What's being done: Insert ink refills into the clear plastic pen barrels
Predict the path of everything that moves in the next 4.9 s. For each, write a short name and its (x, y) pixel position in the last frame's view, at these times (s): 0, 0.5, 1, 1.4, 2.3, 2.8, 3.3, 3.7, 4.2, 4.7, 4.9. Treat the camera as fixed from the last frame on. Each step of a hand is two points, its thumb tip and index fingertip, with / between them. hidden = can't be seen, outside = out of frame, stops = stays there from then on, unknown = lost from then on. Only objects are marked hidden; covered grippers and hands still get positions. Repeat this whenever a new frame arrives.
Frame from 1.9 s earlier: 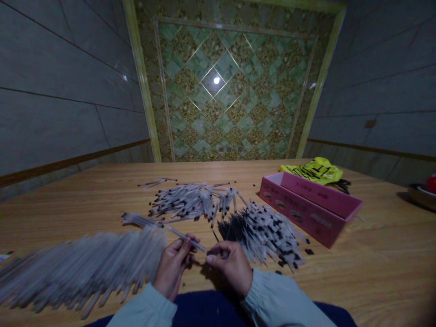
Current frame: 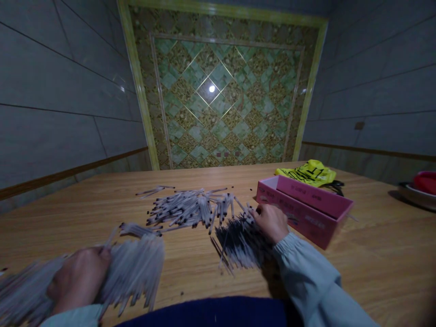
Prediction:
black ink refill: hidden (202, 278) (206, 261) (211, 257) hidden hidden hidden hidden hidden hidden hidden
clear plastic pen barrel: hidden hidden hidden hidden hidden hidden (195, 244) (187, 249) stops
right hand: (251, 211)/(258, 217) (255, 213)/(262, 213) (211, 273)/(212, 274) (214, 270)/(217, 270) (225, 226)/(225, 224) (208, 233)/(206, 230) (208, 255)/(212, 253) (219, 250)/(210, 273) (209, 263)/(213, 271) stops

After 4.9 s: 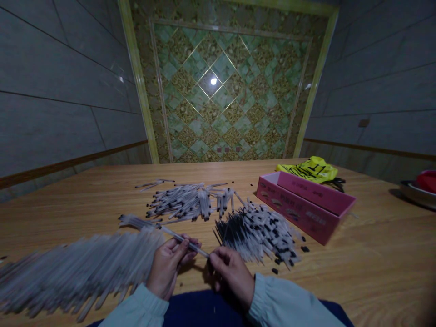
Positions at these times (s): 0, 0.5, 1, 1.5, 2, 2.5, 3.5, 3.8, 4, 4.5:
clear plastic pen barrel: (186, 243) (186, 243) (186, 242) (181, 239) (176, 239) (187, 245) (192, 249) (191, 246) (190, 244) (191, 250)
left hand: (191, 240)/(189, 240) (191, 240)/(190, 240) (191, 240)/(190, 240) (183, 234)/(184, 237) (177, 233)/(176, 231) (191, 242)/(191, 232) (196, 248)/(197, 248) (196, 245)/(195, 244) (197, 243)/(196, 244) (193, 246)/(193, 246)
right hand: (210, 256)/(211, 265) (207, 261)/(211, 266) (208, 259)/(212, 265) (215, 257)/(216, 264) (214, 290)/(220, 290) (246, 231)/(251, 232) (211, 265)/(214, 279) (212, 260)/(215, 272) (208, 261)/(214, 274) (210, 256)/(207, 286)

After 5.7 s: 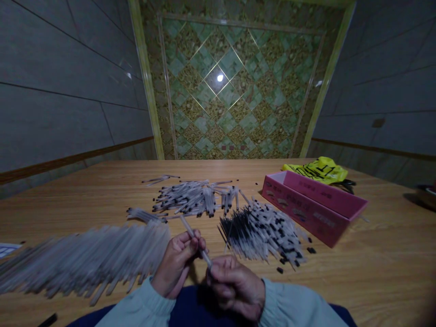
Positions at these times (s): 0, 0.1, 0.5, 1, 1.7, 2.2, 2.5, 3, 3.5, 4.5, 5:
clear plastic pen barrel: (196, 242) (185, 232) (146, 222) hidden hidden hidden hidden hidden hidden hidden hidden
clear plastic pen barrel: hidden hidden hidden hidden hidden hidden hidden (211, 219) (211, 240) (207, 239) (206, 240)
left hand: (196, 236)/(195, 235) (190, 229)/(189, 231) (153, 224)/(149, 225) unknown
right hand: (210, 277)/(212, 285) (203, 293)/(215, 288) (213, 254)/(220, 266) (215, 247)/(220, 258) (263, 206)/(265, 203) (221, 222)/(218, 217) (209, 221)/(205, 216) (214, 209)/(211, 205) (223, 221)/(220, 223) (228, 234)/(225, 234) (227, 231)/(232, 240)

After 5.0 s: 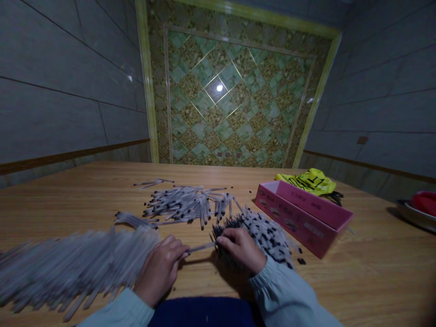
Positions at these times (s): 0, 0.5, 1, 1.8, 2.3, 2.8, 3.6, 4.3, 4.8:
clear plastic pen barrel: (198, 248) (198, 248) (196, 249) (203, 253) (201, 253) (201, 254) (201, 252) (193, 243) (182, 244)
left hand: (184, 253)/(191, 256) (183, 253)/(190, 256) (182, 254)/(189, 258) (189, 259)/(189, 273) (188, 256)/(188, 269) (191, 259)/(191, 275) (188, 256)/(189, 270) (186, 251)/(186, 262) (188, 245)/(186, 243)
right hand: (219, 239)/(224, 249) (219, 245)/(218, 241) (216, 248)/(218, 243) (219, 250)/(217, 245) (220, 244)/(223, 253) (233, 229)/(230, 227) (221, 243)/(221, 246) (260, 209)/(258, 211) (243, 246)/(241, 246)

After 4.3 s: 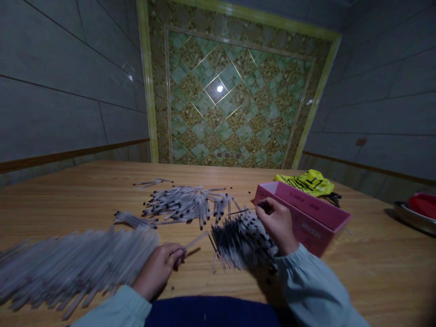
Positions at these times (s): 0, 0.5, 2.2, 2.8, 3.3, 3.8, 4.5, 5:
clear plastic pen barrel: (192, 243) (181, 244) (140, 224) hidden hidden hidden hidden hidden
clear plastic pen barrel: hidden hidden hidden hidden (197, 226) (191, 245) (182, 247) (174, 241)
left hand: (184, 250)/(185, 262) (187, 245)/(185, 243) (147, 228)/(144, 228) (121, 234)/(119, 237) (180, 250)/(186, 251) (190, 245)/(194, 237) (189, 246)/(188, 246) (178, 235)/(179, 239)
right hand: (258, 209)/(257, 212) (241, 246)/(239, 246) (249, 219)/(251, 219) (205, 237)/(205, 232) (202, 227)/(201, 227) (203, 268)/(202, 268) (208, 260)/(203, 283) (218, 249)/(220, 252)

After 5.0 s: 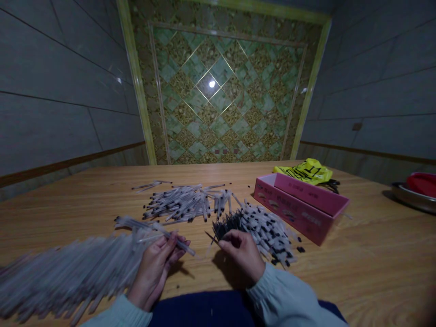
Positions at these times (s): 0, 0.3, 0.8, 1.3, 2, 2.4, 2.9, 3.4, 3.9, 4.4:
clear plastic pen barrel: (176, 241) (176, 240) (182, 244) (163, 236) (200, 259) (198, 264) (178, 247) (177, 245) (171, 237) hidden
left hand: (179, 235)/(180, 238) (180, 236)/(182, 238) (187, 239)/(189, 240) (166, 230)/(169, 227) (188, 264)/(203, 255) (194, 265)/(197, 271) (182, 243)/(180, 259) (181, 235)/(181, 230) (168, 247)/(179, 238) (109, 250)/(121, 252)
right hand: (220, 245)/(223, 248) (256, 218)/(256, 215) (205, 271)/(205, 271) (241, 243)/(244, 248) (212, 255)/(215, 277) (212, 263)/(218, 281) (244, 223)/(243, 221) (251, 220)/(248, 216) (215, 265)/(212, 263) (216, 264)/(212, 265)

